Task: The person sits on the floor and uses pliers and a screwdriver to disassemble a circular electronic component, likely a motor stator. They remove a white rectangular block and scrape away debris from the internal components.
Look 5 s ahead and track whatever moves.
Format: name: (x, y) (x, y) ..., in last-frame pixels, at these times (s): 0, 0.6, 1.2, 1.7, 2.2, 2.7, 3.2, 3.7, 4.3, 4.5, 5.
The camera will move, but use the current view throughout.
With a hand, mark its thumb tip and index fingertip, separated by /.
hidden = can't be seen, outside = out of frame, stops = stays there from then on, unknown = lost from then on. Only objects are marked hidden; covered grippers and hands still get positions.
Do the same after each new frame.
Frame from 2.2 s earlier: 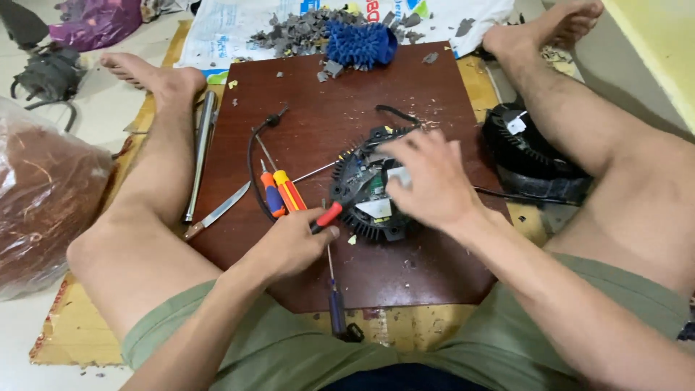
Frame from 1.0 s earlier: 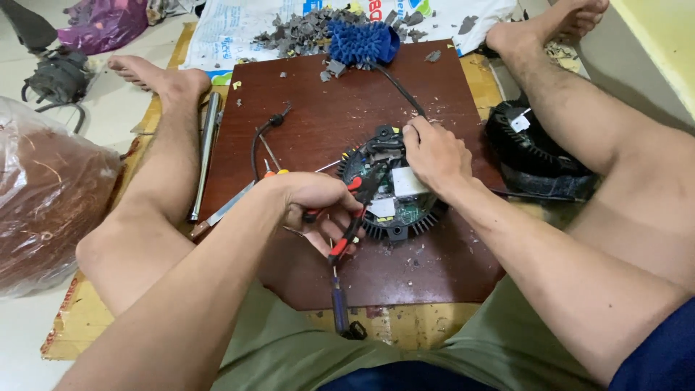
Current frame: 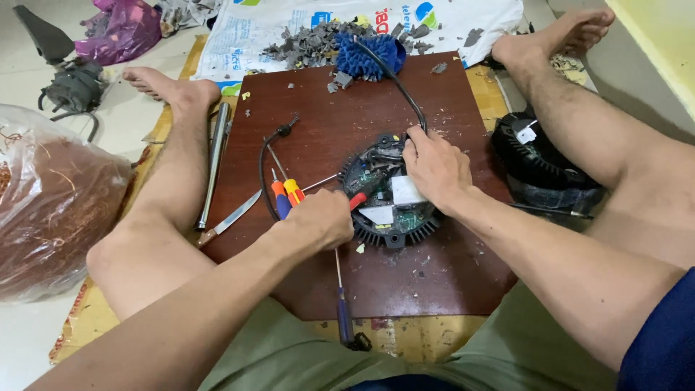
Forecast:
round black finned motor housing with circuit board: (391, 192) (386, 205) (384, 205) (382, 204) stops
red and black pliers: (359, 197) (350, 224) (370, 224) (359, 223) (348, 218) (349, 209) (342, 212) (346, 206) (341, 208) (352, 207) (355, 202)
left hand: (340, 219)/(332, 211) (356, 223)/(358, 233) (374, 217)/(358, 233) (387, 249)/(343, 232) (334, 230)/(330, 238) (344, 224)/(336, 230) (346, 213)/(335, 208) (349, 222)/(339, 215) (353, 211)/(347, 214) (355, 223)/(339, 202) (352, 206)/(346, 209)
right hand: (412, 144)/(407, 138) (401, 151)/(391, 146) (392, 150)/(388, 153) (390, 151)/(390, 155) stops

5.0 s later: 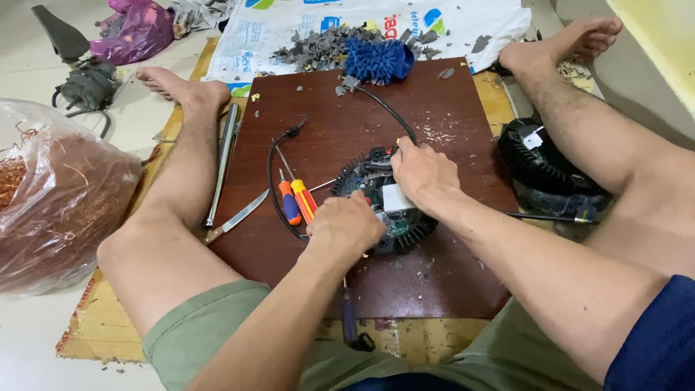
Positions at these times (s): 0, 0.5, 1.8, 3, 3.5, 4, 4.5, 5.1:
round black finned motor housing with circuit board: (384, 202) (384, 205) (382, 201) (388, 205) (429, 205) stops
red and black pliers: (362, 202) (363, 214) (364, 220) (279, 238) (275, 246) stops
purple-handled screwdriver: (346, 295) (346, 295) (346, 295) (346, 295) (322, 264) (333, 253) (347, 236) (290, 228)
left hand: (358, 206)/(352, 209) (355, 219)/(342, 230) (377, 243)/(379, 244) (304, 250)/(280, 246) (345, 280)/(335, 280) (356, 272)/(361, 248) (354, 262)/(358, 240) (323, 226)/(336, 220)
right hand: (401, 153)/(401, 157) (405, 158)/(406, 162) (398, 147)/(403, 143) (407, 208)/(446, 190) (442, 163)/(462, 147) (420, 155)/(437, 139) (422, 155)/(435, 140) (418, 154)/(427, 148)

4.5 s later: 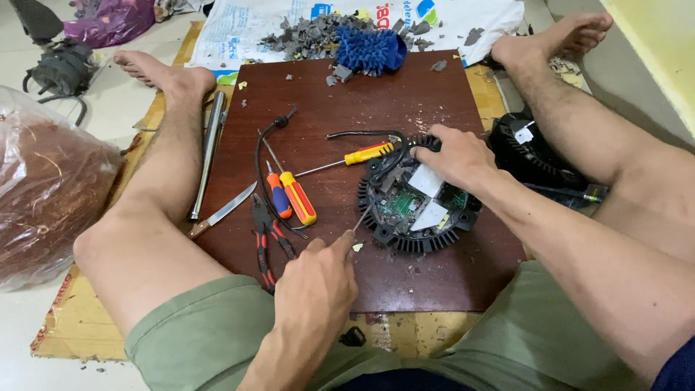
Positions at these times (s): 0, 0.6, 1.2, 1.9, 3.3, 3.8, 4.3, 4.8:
purple-handled screwdriver: (351, 235) (315, 216) (343, 233) (316, 218) (333, 241) (353, 236) (370, 235) (363, 234)
left hand: (346, 256)/(350, 234) (314, 219)/(328, 213) (337, 256)/(349, 242) (321, 223)/(333, 214) (349, 244)/(355, 230) (352, 255)/(360, 237) (365, 253)/(374, 236) (349, 261)/(361, 242)
right hand: (415, 148)/(428, 133) (412, 147)/(420, 141) (405, 141)/(418, 132) (407, 140)/(415, 136) (406, 134)/(417, 132) stops

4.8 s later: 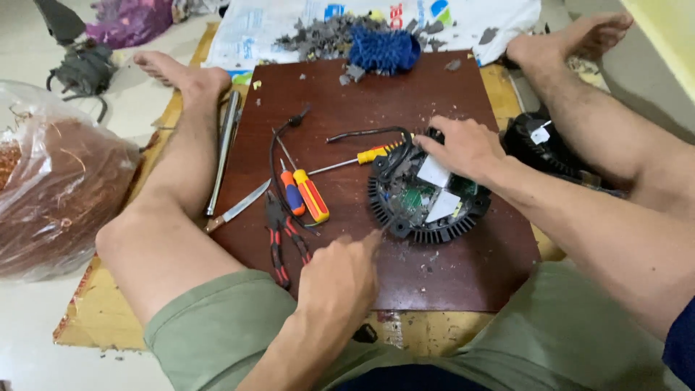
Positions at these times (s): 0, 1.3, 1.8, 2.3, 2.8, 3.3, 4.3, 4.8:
round black finned motor housing with circuit board: (428, 189) (425, 196) (428, 199) (433, 198) (447, 206) (449, 197) (442, 195) (437, 194)
purple-handled screwdriver: (379, 235) (354, 223) (373, 216) (373, 213) (409, 218) (381, 204) (359, 232) (383, 237)
left hand: (362, 263)/(374, 244) (352, 231)/(360, 219) (358, 243)/(364, 237) (355, 228)/(364, 238) (389, 231)/(392, 238) (366, 212)/(377, 214) (342, 233)/(353, 246) (375, 245)/(381, 247)
right hand: (415, 142)/(431, 134) (410, 149)/(419, 145) (432, 145)/(456, 122) (468, 170)/(473, 157) (468, 172)/(489, 159) (451, 175)/(467, 145) (469, 171)/(487, 181) (475, 171)/(481, 175)

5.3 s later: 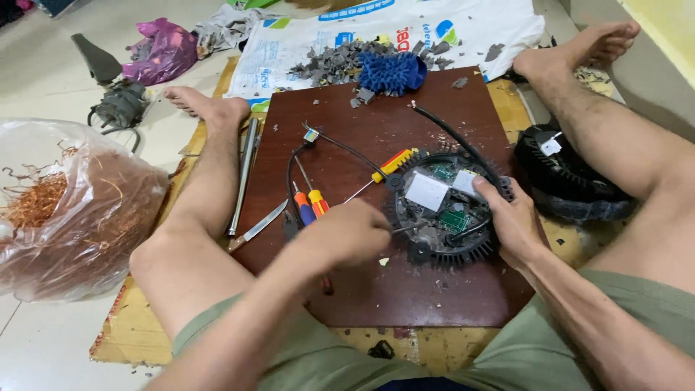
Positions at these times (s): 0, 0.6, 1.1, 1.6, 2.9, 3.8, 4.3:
round black finned motor housing with circuit board: (446, 207) (437, 211) (441, 211) (438, 210) (455, 209) (463, 211) (473, 206)
purple-handled screwdriver: (391, 231) (386, 257) (390, 238) (378, 232) (395, 261) (399, 280) (413, 269)
left hand: (380, 241)/(391, 246) (371, 276)/(383, 268) (376, 256)/(382, 264) (359, 240)/(366, 243) (384, 268)/(395, 268) (387, 297)/(397, 282) (402, 289)/(409, 272)
right hand: (478, 180)/(480, 184) (470, 187)/(472, 189) (458, 182)/(466, 189) (458, 180)/(468, 190) (488, 183)/(509, 170) (502, 187)/(506, 187) (475, 220)/(480, 213)

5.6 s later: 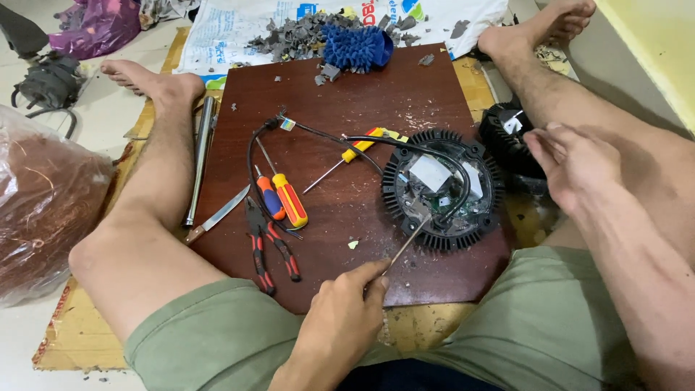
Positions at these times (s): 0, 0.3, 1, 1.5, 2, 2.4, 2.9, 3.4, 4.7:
round black finned motor housing with circuit board: (441, 189) (441, 189) (424, 194) (422, 200) (425, 199) (423, 198) (427, 193) (431, 188) (431, 180)
purple-handled screwdriver: (389, 265) (389, 266) (374, 245) (381, 231) (355, 257) (370, 245) (370, 248) (361, 245) (336, 210)
left hand: (380, 282)/(389, 264) (379, 283)/(389, 265) (360, 263)/(375, 270) (377, 254)/(372, 253) (350, 266)/(363, 258) (357, 254)/(364, 258) (363, 249)/(373, 249) (350, 259)/(357, 262) (333, 213)/(344, 208)
right hand: (544, 130)/(561, 129) (492, 154)/(502, 166) (456, 159)/(472, 167) (450, 156)/(466, 149) (458, 160)/(472, 156) (453, 160)/(469, 154) (461, 157)/(475, 154) (466, 158)/(480, 157) (466, 150)/(478, 153)

